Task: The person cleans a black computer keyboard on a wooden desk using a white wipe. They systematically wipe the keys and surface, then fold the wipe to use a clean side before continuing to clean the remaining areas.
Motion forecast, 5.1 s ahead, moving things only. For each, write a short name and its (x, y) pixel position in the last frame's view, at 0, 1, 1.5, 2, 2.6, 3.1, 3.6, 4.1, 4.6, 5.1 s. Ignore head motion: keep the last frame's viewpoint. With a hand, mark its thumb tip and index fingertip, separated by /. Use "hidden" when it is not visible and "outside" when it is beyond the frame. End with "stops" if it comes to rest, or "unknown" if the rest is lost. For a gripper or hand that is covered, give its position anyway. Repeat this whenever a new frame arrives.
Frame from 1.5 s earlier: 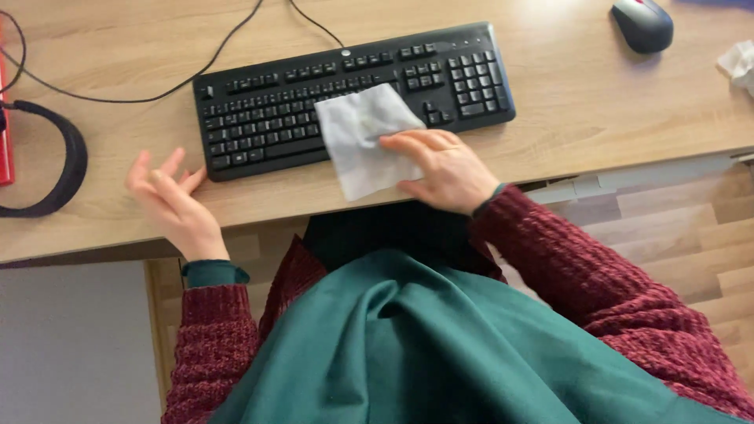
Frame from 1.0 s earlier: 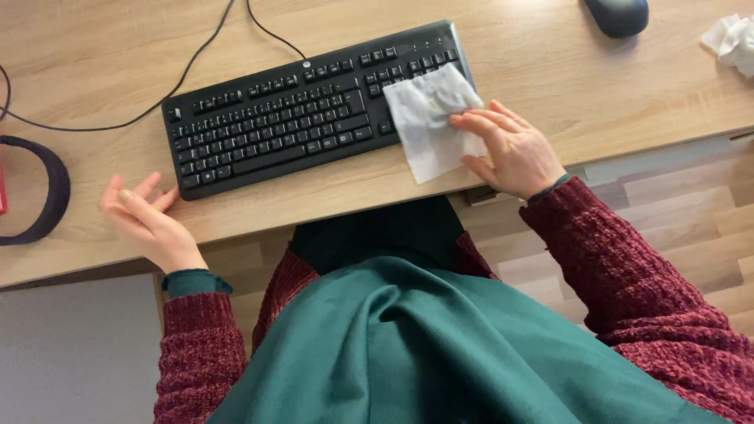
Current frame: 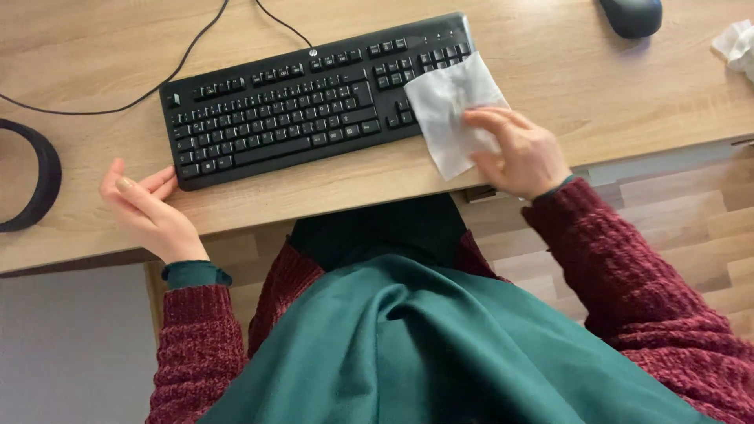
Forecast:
white cleaning wipe: (458, 113) (426, 121) (457, 100) (442, 102) (435, 54) (430, 63) (450, 120) (436, 60) (442, 57) (448, 114)
left hand: (116, 184)/(121, 162) (119, 181)/(124, 160) (219, 148)/(191, 123) (392, 62)/(370, 35) (391, 63)/(371, 34) (390, 64)/(370, 35) (389, 65)/(369, 35) (390, 65)/(371, 33) (390, 65)/(372, 35) (340, 57)/(323, 35)
right hand: (471, 151)/(468, 117) (451, 139)/(450, 113) (436, 142)/(446, 106) (422, 154)/(432, 109) (395, 109)/(427, 45) (399, 131)/(422, 61) (412, 188)/(442, 120) (398, 112)/(422, 47) (402, 112)/(428, 44) (408, 182)/(435, 112)

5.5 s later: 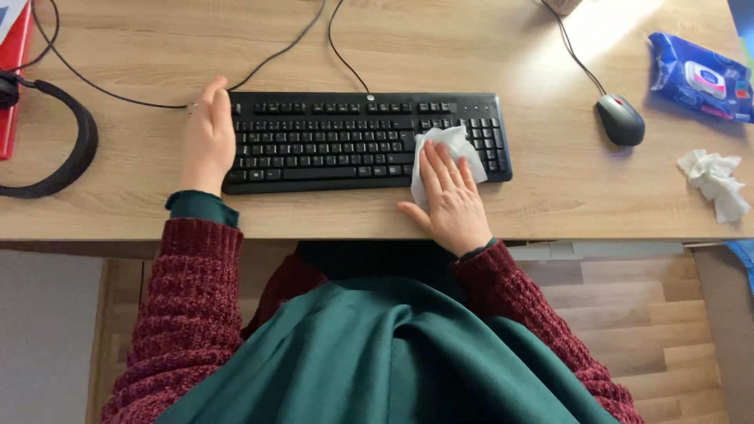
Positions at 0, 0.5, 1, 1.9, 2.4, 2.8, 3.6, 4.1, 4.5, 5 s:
white cleaning wipe: (447, 163) (436, 103) (434, 120) (438, 159) (430, 94) (432, 117) (407, 167) (398, 126) (394, 95) (394, 126)
left hand: (218, 91)/(223, 80) (232, 93)/(239, 79) (228, 91)/(244, 82) stops
right hand: (400, 205)/(422, 152) (382, 129)/(415, 86) (385, 165)/(419, 114) (394, 197)/(426, 144) (382, 112)/(416, 73) (390, 155)/(422, 106) (366, 221)/(385, 162) (345, 169)/(375, 112) (336, 127)/(370, 77) (333, 179)/(374, 113)

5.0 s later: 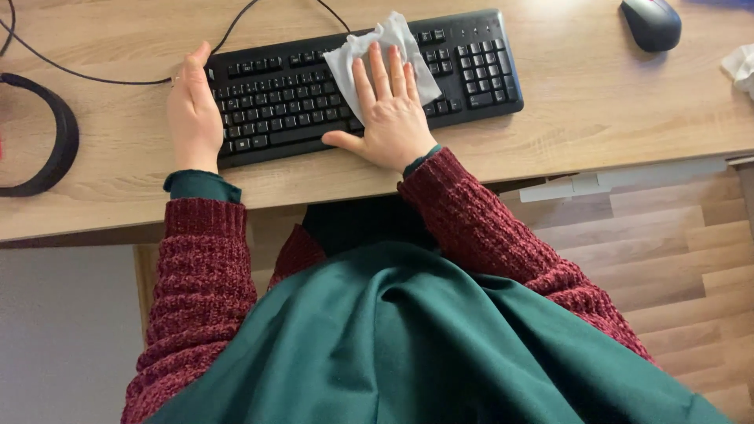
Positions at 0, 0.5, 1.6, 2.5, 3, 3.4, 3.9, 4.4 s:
white cleaning wipe: (382, 68) (389, 105) (362, 52) (368, 106) (363, 115) (346, 83) (361, 78) (317, 86)
left hand: (188, 63)/(208, 46) (188, 63)/(208, 46) (193, 61)/(209, 44) (189, 62)/(209, 43) (188, 58)/(208, 41) (192, 60)/(208, 40) (143, 89)/(162, 50) (143, 83)/(158, 43)
right hand: (325, 138)/(358, 56) (339, 188)/(373, 102) (314, 105)/(346, 31) (326, 188)/(351, 103) (327, 198)/(348, 112) (313, 158)/(322, 75) (371, 172)/(348, 81) (334, 190)/(299, 94)

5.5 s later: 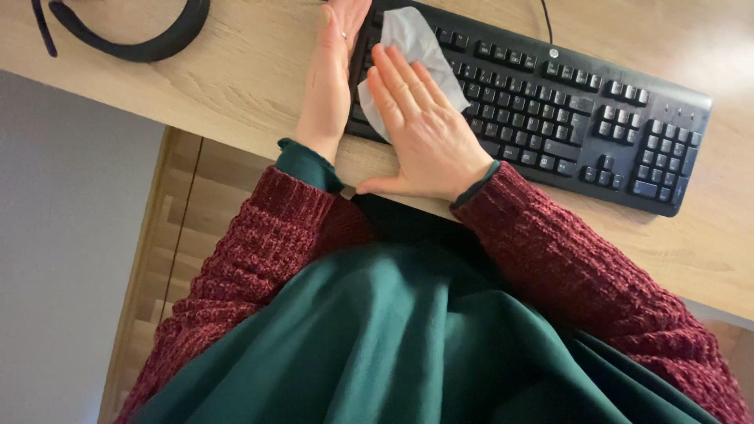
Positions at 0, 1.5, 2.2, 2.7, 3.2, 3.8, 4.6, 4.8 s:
white cleaning wipe: (409, 71) (493, 113) (454, 192) (413, 208) (369, 245) (406, 140) (399, 68) (400, 79)
left hand: (326, 18)/outside (373, 44)/outside (410, 207)/(420, 227) (387, 187)/(417, 179) (323, 219)/(348, 214) (286, 170)/(219, 120) (447, 106)/(406, 25) (441, 130)/(407, 43)
right hand: (352, 196)/(369, 69) (416, 202)/(464, 105) (476, 178)/(462, 179) (462, 185)/(420, 176) (415, 207)/(402, 203) (454, 68)/(508, 3) (517, 181)/(569, 141) (517, 179)/(571, 137)

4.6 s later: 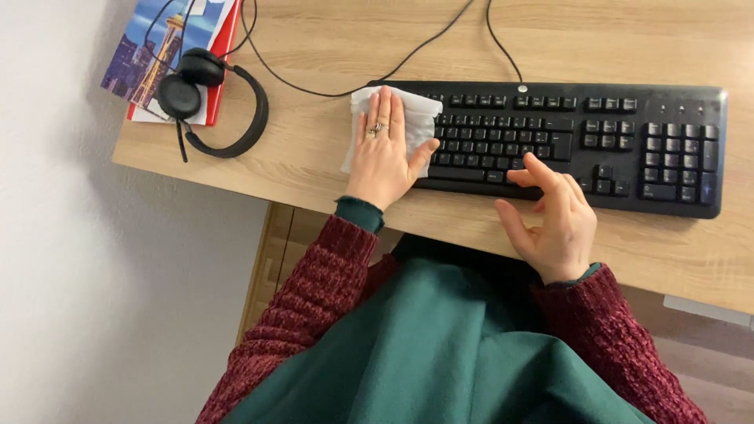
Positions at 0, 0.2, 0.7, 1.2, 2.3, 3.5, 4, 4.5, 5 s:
white cleaning wipe: (392, 127) (393, 135) (389, 138) (407, 139) (442, 146) (402, 150) stops
left hand: (437, 148)/(395, 97) (435, 167)/(396, 109) (437, 162)/(392, 107) (464, 165)/(416, 107) (482, 188)/(459, 126) (442, 164)/(410, 125) (442, 161)/(406, 125) (432, 164)/(405, 129) (440, 154)/(413, 124)
right hand: (500, 198)/(529, 155) (497, 196)/(529, 151) (493, 202)/(526, 154) (505, 203)/(541, 161) (541, 223)/(577, 191) (536, 227)/(569, 196) stops

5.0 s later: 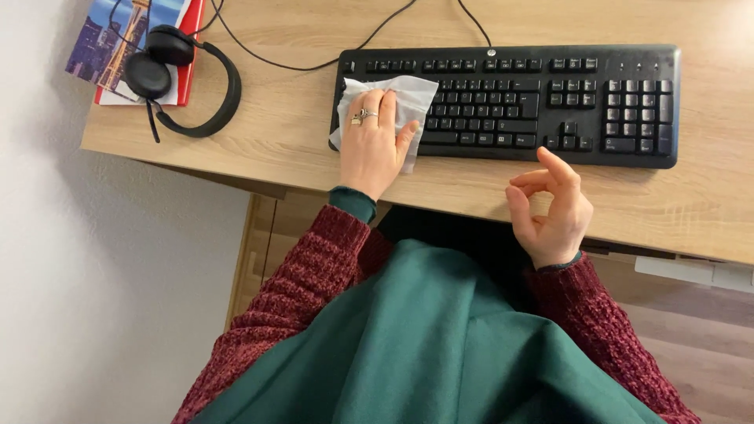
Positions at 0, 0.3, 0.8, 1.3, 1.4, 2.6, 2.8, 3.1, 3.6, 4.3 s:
white cleaning wipe: (383, 119) (383, 121) (388, 120) (395, 123) (395, 122) (414, 121) (414, 122) (420, 122) (423, 119) (433, 116)
left hand: (418, 122)/(390, 94) (415, 128)/(392, 99) (423, 125)/(401, 93) (430, 133)/(411, 98) (432, 130)/(412, 95) (453, 129)/(433, 95) (455, 132)/(434, 97) (458, 137)/(441, 100) (464, 130)/(447, 96) (478, 134)/(460, 95)

